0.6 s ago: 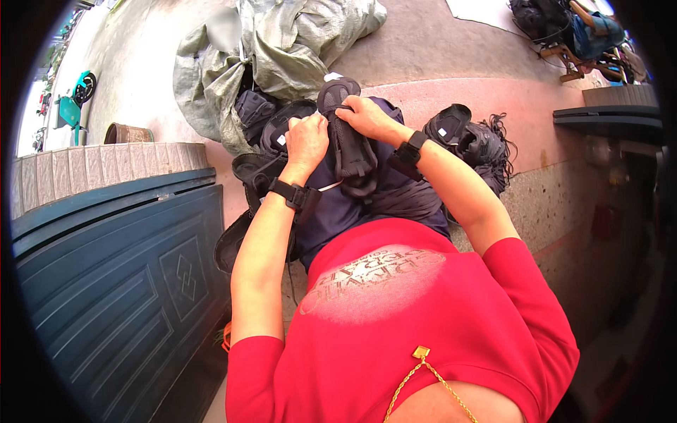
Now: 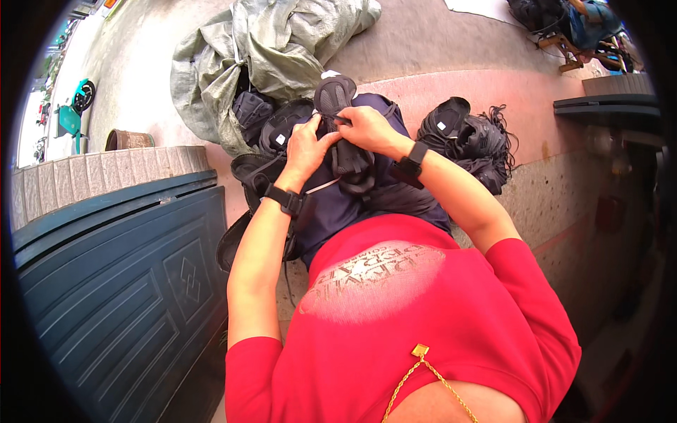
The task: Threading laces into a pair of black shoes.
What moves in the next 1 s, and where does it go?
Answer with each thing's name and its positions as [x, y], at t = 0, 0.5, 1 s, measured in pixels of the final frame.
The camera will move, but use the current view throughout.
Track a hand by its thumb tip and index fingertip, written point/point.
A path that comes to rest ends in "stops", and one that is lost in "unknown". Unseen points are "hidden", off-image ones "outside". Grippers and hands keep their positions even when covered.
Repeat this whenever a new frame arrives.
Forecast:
black shoelace: [329, 119] [327, 124] [377, 152]
left hand: [333, 133]/[317, 114] [323, 130]/[323, 117] [355, 147]/[358, 138]
right hand: [340, 124]/[340, 120] [339, 126]/[343, 125] [386, 165]/[396, 163]

